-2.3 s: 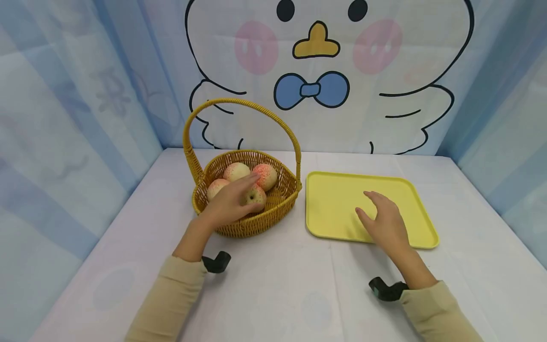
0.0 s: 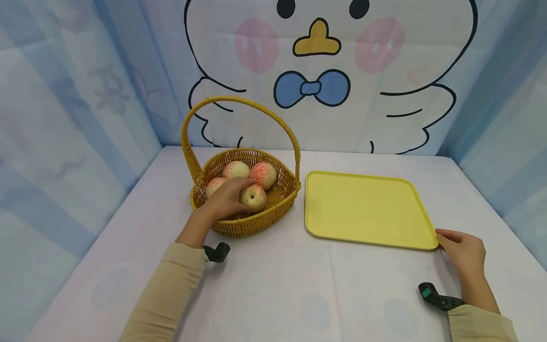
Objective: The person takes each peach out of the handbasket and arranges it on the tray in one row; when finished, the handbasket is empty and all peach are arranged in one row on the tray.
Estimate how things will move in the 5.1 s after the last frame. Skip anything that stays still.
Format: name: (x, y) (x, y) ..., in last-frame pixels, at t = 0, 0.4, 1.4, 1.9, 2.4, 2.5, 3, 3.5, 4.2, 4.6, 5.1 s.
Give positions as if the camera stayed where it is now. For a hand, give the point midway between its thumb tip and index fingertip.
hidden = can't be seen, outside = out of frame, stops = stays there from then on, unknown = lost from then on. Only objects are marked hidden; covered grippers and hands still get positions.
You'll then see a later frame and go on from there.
pink and cream peach: (253, 198) (255, 198) (255, 192) (263, 187) (297, 194) (307, 198) (330, 208) (326, 215) (329, 219) (331, 219) (333, 216)
left hand: (257, 195) (259, 197) (259, 190) (266, 186) (299, 195) (309, 199) (332, 209) (328, 214) (332, 218) (333, 217) (336, 218)

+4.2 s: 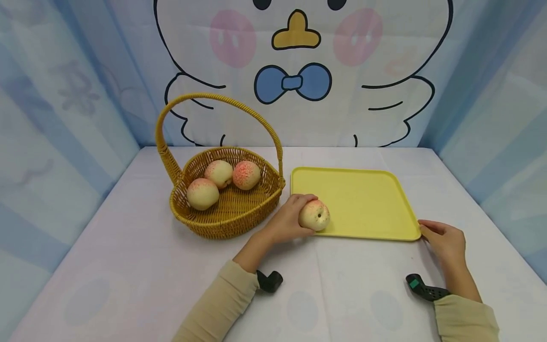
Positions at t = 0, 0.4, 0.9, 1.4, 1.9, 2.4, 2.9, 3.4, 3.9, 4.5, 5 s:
pink and cream peach: (315, 216) (316, 215) (319, 213) (324, 211) (332, 211) (334, 211) (338, 214) (337, 215) (344, 213) (350, 207) (361, 201)
left hand: (317, 214) (318, 214) (322, 214) (325, 208) (334, 209) (339, 210) (342, 214) (335, 215) (341, 211) (348, 207) (359, 199)

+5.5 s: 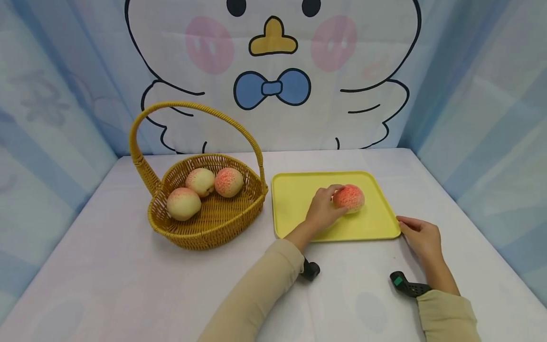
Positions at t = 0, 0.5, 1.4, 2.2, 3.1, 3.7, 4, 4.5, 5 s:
pink and cream peach: (349, 199) (353, 197) (364, 197) (371, 197) (378, 196) stops
left hand: (347, 197) (350, 196) (359, 197) (364, 199) (370, 204) (354, 196) (344, 194) (330, 192) (297, 187)

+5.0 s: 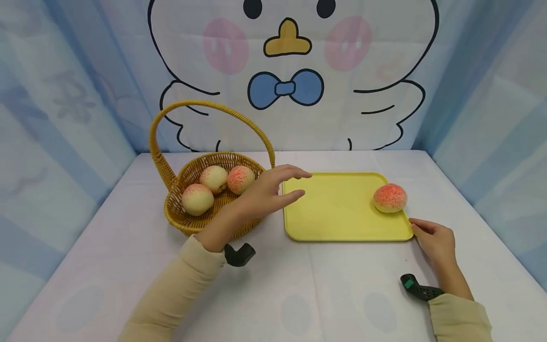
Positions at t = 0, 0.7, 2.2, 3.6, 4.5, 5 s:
pink and cream peach: (241, 180) (241, 180) (245, 178) (246, 171) (247, 175) (255, 181)
left hand: (308, 185) (267, 180) (249, 176) (250, 170) (246, 170) (254, 177)

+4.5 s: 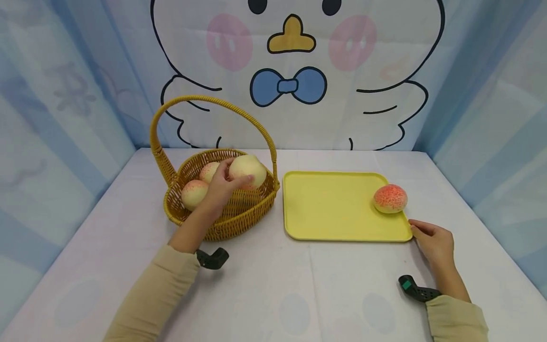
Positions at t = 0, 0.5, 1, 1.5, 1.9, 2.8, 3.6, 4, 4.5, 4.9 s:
pink and cream peach: (248, 172) (256, 178) (279, 190) (299, 197) (302, 200) (302, 210) (302, 216) (306, 216) (312, 216) (315, 219)
left hand: (247, 168) (255, 175) (278, 186) (300, 194) (305, 196) (305, 208) (305, 213) (311, 216) (317, 215) (319, 218)

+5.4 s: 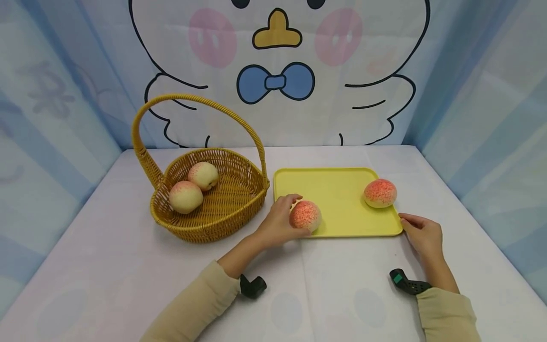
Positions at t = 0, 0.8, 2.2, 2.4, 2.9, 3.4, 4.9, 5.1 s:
pink and cream peach: (305, 217) (309, 214) (324, 205) (327, 203) (334, 200) (338, 196) (349, 195) (351, 195)
left hand: (307, 214) (309, 213) (324, 203) (328, 202) (334, 198) (338, 196) (349, 193) (350, 194)

